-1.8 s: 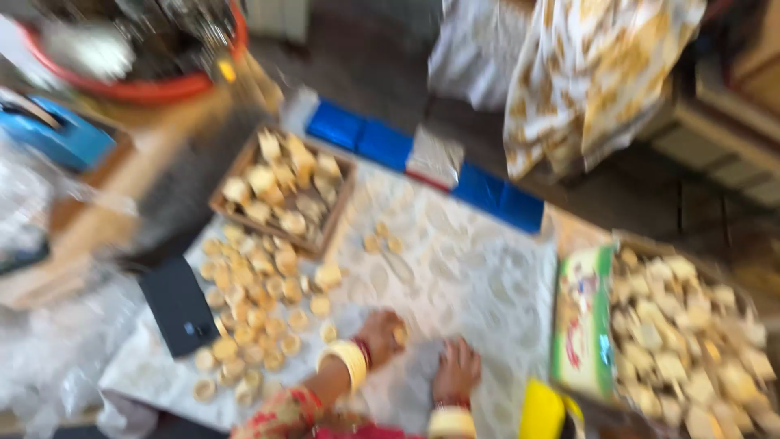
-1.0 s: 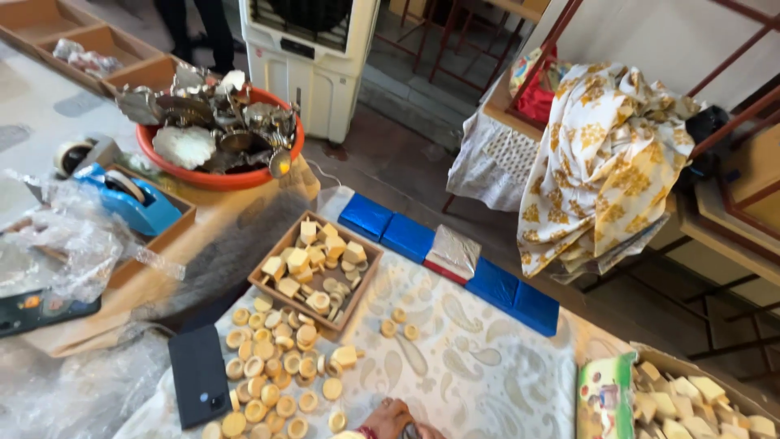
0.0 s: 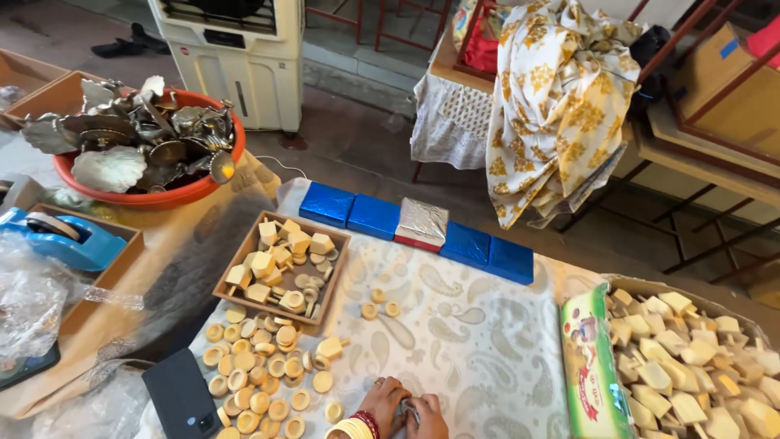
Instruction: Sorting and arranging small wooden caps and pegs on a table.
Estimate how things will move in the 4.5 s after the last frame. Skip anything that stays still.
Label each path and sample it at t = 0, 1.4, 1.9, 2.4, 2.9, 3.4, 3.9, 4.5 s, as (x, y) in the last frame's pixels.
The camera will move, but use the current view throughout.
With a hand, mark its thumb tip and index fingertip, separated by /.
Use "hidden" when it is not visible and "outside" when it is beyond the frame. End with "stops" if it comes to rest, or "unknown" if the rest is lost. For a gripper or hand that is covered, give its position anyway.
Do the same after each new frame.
small white cloth: hidden hidden (423, 420) (429, 415) (429, 411) (431, 413) (444, 407) (431, 385)
round wooden cap: hidden hidden (406, 398) (394, 318) (386, 309) (378, 301) stops
round wooden cap: hidden hidden hidden (380, 425) (380, 425) (405, 402) (428, 381) hidden
left hand: (404, 418)/(409, 395) (404, 416)/(405, 392) (401, 411)/(401, 386) (395, 328)/(385, 311) (401, 306)/(392, 290) (411, 437)/(400, 411) (429, 400)/(427, 367) (434, 400)/(431, 374)
right hand: (412, 413)/(411, 400) (408, 405)/(403, 400) (429, 425)/(425, 416) (434, 421)/(432, 413) (433, 419)/(432, 408) (433, 418)/(431, 409) (445, 410)/(447, 402) (441, 393)/(433, 386)

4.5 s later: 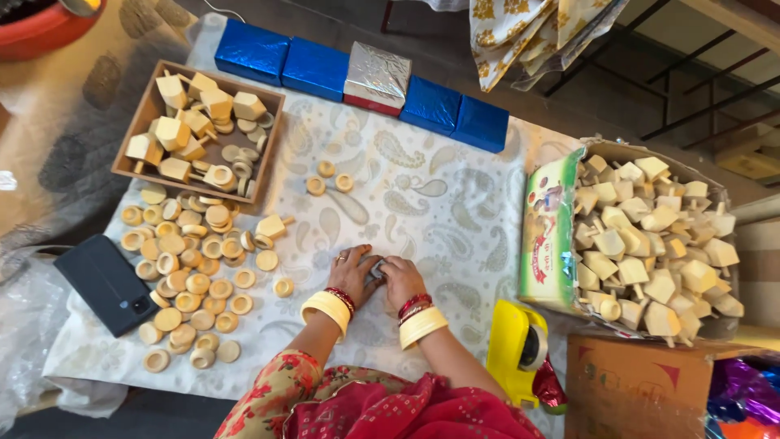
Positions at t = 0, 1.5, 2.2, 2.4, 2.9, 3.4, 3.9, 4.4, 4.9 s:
small white cloth: (379, 267) (376, 276) (381, 275) (385, 281) (393, 293) (412, 283) (391, 271) (387, 280) (378, 271)
round wooden cap: hidden hidden hidden hidden (386, 279) (393, 280) (379, 277) (365, 275) hidden
left hand: (380, 281)/(378, 257) (376, 290)/(377, 268) (373, 289)/(378, 265) (374, 289)/(376, 265) (374, 289)/(382, 269) (383, 284)/(393, 275) (368, 270)/(358, 270) stops
right hand: (388, 274)/(381, 268) (380, 289)/(382, 276) (389, 289)/(378, 276) (384, 285)/(378, 279) (392, 287)/(389, 280) (417, 280)/(414, 275) (394, 282)/(395, 264) (396, 289)/(388, 282) (383, 292)/(376, 272)

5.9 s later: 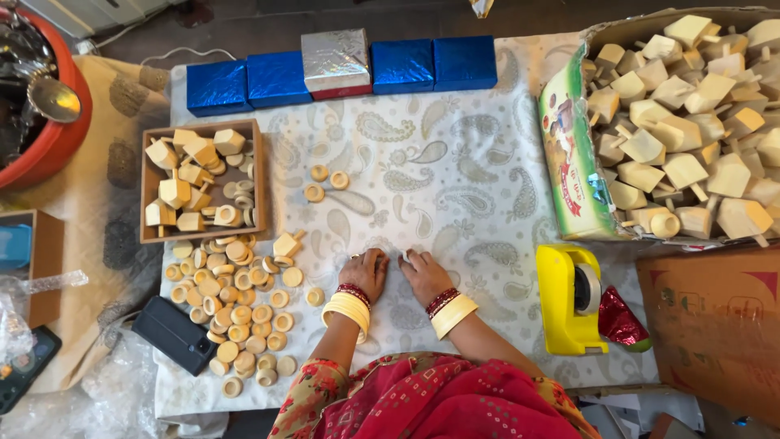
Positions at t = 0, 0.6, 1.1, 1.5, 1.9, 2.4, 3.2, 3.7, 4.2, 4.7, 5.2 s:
small white cloth: (403, 256) (425, 253) (413, 254) (412, 258) (416, 260) (416, 257) (413, 257) (416, 260) (432, 248) (362, 259) hidden
round wooden cap: hidden (402, 252) (403, 254) (402, 250) (293, 192) (289, 176) (293, 185) stops
round wooden cap: (316, 296) (316, 296) (316, 296) (316, 296) (316, 296) (316, 296) (354, 285) (377, 279) (365, 276) hidden hidden
left hand: (384, 260)/(378, 256) (392, 256)/(394, 247) (400, 248)/(397, 256) (394, 250)/(393, 250) (295, 200)/(287, 194) (283, 179)/(278, 177) (337, 297)/(329, 280) (375, 283)/(377, 267) (384, 277)/(362, 255) (382, 279)/(353, 250) (388, 285)/(375, 252)
right hand: (410, 272)/(400, 257) (420, 255)/(416, 245) (417, 263)/(409, 253) (420, 267)/(415, 262) (423, 266)/(416, 260) (423, 266)/(417, 259) (420, 264)/(414, 259) (422, 265)/(415, 260) (428, 251)/(425, 244) (375, 280)/(360, 260) (395, 275)/(384, 265)

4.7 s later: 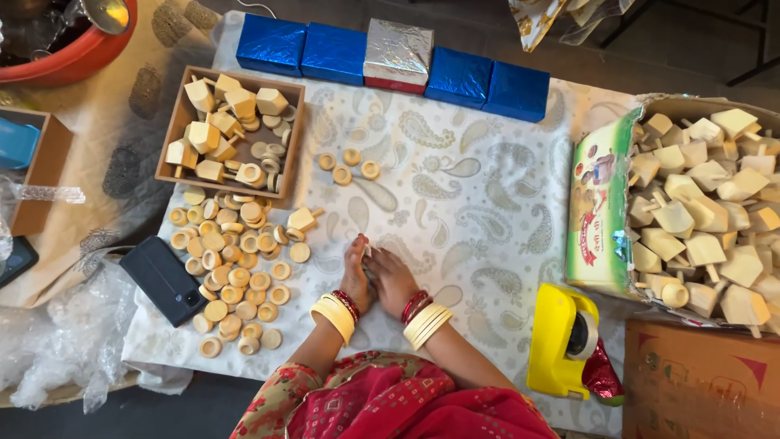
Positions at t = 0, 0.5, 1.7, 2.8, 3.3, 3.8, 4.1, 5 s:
small white cloth: (368, 252) hidden (435, 256) (414, 263) (409, 257) (415, 258) stops
left hand: (379, 277)/(359, 241) (384, 283)/(381, 249) (407, 272)/(402, 253) (408, 273)/(406, 254) (400, 272)/(401, 249) (404, 271)/(402, 250) (413, 280)/(396, 236) (404, 271)/(404, 246)
right hand: (375, 276)/(366, 253) (394, 275)/(386, 263) (437, 253)/(441, 254) (422, 267)/(416, 255) (423, 278)/(405, 259) (417, 265)/(418, 254) (417, 265)/(414, 246) (424, 265)/(419, 253)

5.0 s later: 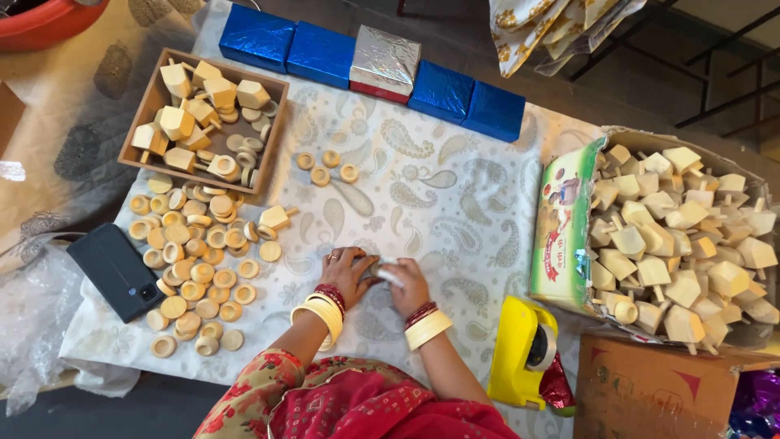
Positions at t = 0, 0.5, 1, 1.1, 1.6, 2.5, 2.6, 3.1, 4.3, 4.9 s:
small white cloth: (388, 273) (397, 268) (394, 267) (394, 266) (394, 265) (398, 263) (398, 261) (401, 264) (439, 255) (447, 264)
round wooden cap: (369, 271) (366, 273) (325, 150) (334, 139) (335, 145) (335, 156) stops
wooden spinning top with peg: (274, 218) (274, 218) hidden hidden hidden (298, 221) stops
round wooden cap: hidden hidden hidden hidden hidden hidden hidden hidden (356, 240) (367, 257)
round wooden cap: hidden hidden hidden hidden hidden hidden hidden hidden (361, 254) (360, 270)
left hand: (374, 281)/(376, 256) (364, 281)/(367, 260) (335, 151)/(325, 144) (334, 146)/(327, 139) (329, 164)/(324, 152) (310, 250)/(313, 229) (308, 251)/(308, 230) (290, 271)/(273, 253) (371, 268)/(361, 241) (366, 275)/(363, 251)
right hand: (394, 277)/(390, 264) (390, 273)/(392, 267) (390, 270)/(392, 261) (390, 271)/(392, 260) (390, 268)/(391, 258) (394, 263)/(396, 256) (395, 263)/(397, 256) (396, 266)/(400, 258) (440, 282)/(432, 260) (442, 263)/(448, 258)

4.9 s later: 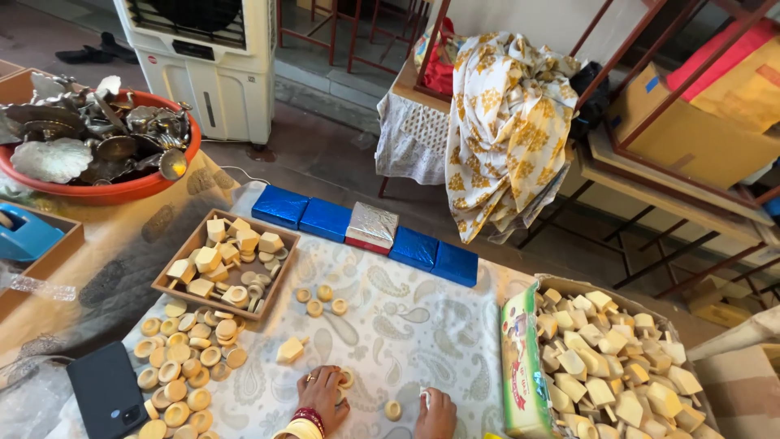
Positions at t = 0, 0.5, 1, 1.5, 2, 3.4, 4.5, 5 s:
small white cloth: (425, 395) (386, 425) (400, 423) (397, 415) hidden (384, 408) (383, 408) (406, 415)
round wooden cap: hidden (332, 406) (340, 369) stops
round wooden cap: (339, 396) (362, 409) (386, 423) hidden hidden hidden (371, 401) (399, 402)
left hand: (345, 401)/(343, 375) (363, 413)/(363, 403) (385, 438)/(389, 410) (392, 422)/(390, 399) (420, 355)/(411, 315) (377, 420)/(386, 387) (372, 408)/(376, 391) (397, 408)/(396, 393)
right hand: (420, 394)/(425, 388) (392, 427)/(390, 413) (395, 433)/(398, 422) (403, 420)/(399, 405) (390, 421)/(390, 408) (388, 421)/(383, 413) (391, 426)/(385, 391) (401, 404)/(396, 394)

